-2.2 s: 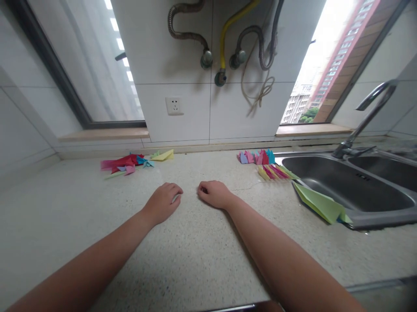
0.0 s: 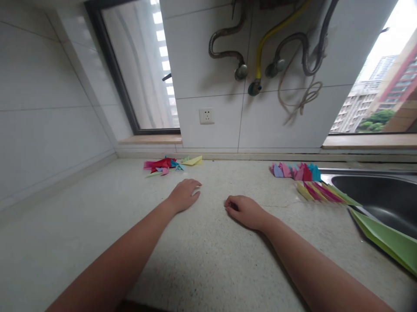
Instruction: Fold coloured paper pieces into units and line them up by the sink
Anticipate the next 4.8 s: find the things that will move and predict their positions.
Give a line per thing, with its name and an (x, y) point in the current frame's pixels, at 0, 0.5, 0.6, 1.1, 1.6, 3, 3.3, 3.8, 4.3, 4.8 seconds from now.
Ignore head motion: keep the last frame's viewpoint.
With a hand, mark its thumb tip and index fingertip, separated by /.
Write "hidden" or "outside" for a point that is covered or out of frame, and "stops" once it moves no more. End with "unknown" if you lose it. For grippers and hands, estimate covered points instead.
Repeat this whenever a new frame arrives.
pink folded paper piece: (164, 171) (163, 170) (166, 170) (176, 173) (186, 181) (222, 211) (222, 209) (220, 206) stops
left hand: (198, 192)/(202, 187) (165, 174)/(164, 169) (166, 175)/(165, 169) (176, 178)/(175, 173) (190, 186)/(184, 184) (224, 217)/(221, 212) (224, 213)/(221, 206) (220, 211)/(214, 203) (220, 212)/(215, 196) (221, 213)/(220, 201)
right hand: (230, 209)/(227, 209) (228, 207)/(227, 209) (227, 205)/(227, 209) (227, 206)/(227, 209) (228, 207)/(227, 210) (224, 214)/(225, 210) (224, 213)/(226, 209) (224, 212)/(225, 208) (224, 210)/(222, 203) (223, 210)/(222, 202)

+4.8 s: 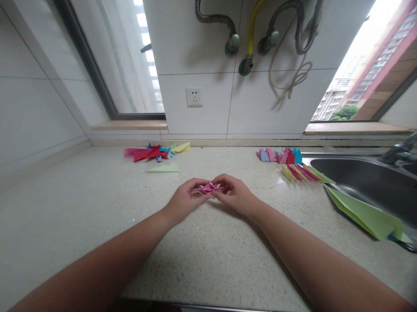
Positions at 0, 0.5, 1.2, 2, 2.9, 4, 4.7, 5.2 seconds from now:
left hand: (210, 196)/(210, 184) (211, 195)/(212, 189) (209, 192)/(209, 189) (209, 188)/(208, 189) stops

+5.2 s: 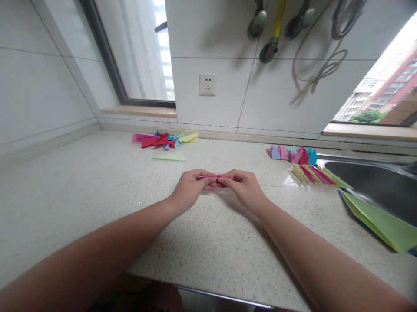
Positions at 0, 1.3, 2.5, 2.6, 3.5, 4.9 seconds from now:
left hand: (216, 178)/(218, 176) (217, 183)/(219, 182) (220, 185)/(221, 188) (220, 184)/(221, 187) (219, 182)/(219, 187) (217, 181)/(216, 191)
right hand: (219, 180)/(218, 179) (221, 181)/(223, 177) (219, 185)/(219, 188) (220, 185)/(219, 188) (217, 182)/(220, 185) (219, 182)/(221, 186)

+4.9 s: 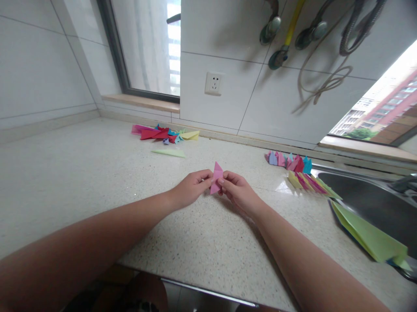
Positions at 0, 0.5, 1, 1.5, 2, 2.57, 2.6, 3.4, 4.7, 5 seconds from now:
pink folded paper piece: (216, 178) (217, 181) (215, 186) (218, 189) (219, 181) (221, 178) (220, 177) (216, 178) stops
left hand: (217, 180)/(214, 189) (218, 182)/(217, 192) (216, 176)/(215, 180) (221, 178)/(219, 189) (220, 183)/(218, 182) (220, 184)/(219, 181) (220, 184)/(219, 181) (216, 177)/(218, 182) (217, 179)/(216, 184) (217, 178)/(218, 181)
right hand: (218, 180)/(220, 184) (219, 181)/(221, 184) (220, 178)/(222, 182) (221, 179)/(220, 185) (225, 173)/(225, 176) (225, 177)/(224, 175) (224, 177)/(224, 175) (218, 180)/(218, 184) (217, 181)/(221, 186) (217, 179)/(223, 180)

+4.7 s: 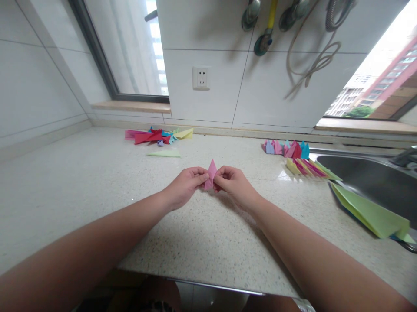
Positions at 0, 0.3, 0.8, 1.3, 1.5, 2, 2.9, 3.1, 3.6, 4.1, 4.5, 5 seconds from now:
right hand: (211, 176)/(216, 181) (211, 174)/(217, 175) (212, 175)/(214, 179) (211, 177)/(215, 182) (211, 178)/(216, 184) (211, 178)/(215, 167) (211, 177)/(210, 179) (211, 178)/(213, 184) (215, 176)/(218, 182) (214, 178)/(213, 180) stops

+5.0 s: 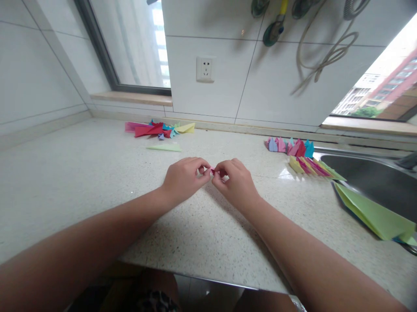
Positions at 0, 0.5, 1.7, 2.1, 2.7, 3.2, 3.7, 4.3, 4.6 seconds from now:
pink folded paper piece: (212, 171) (212, 174) (213, 166) (212, 171) (207, 177) (207, 177) (208, 168) (210, 166) (211, 161)
left hand: (207, 172)/(210, 169) (208, 175)/(209, 175) (210, 171)/(209, 168) (207, 171)/(209, 173) (208, 174)/(209, 177) (210, 174)/(211, 177) (211, 173)/(213, 165) (206, 172)/(209, 162) (205, 166)/(206, 156)
right hand: (218, 173)/(216, 175) (216, 174)/(217, 177) (215, 173)/(217, 173) (218, 171)/(218, 170) (214, 175)/(215, 179) (216, 174)/(215, 179) (223, 170)/(223, 172) (223, 165)/(223, 167) (226, 165)/(225, 164)

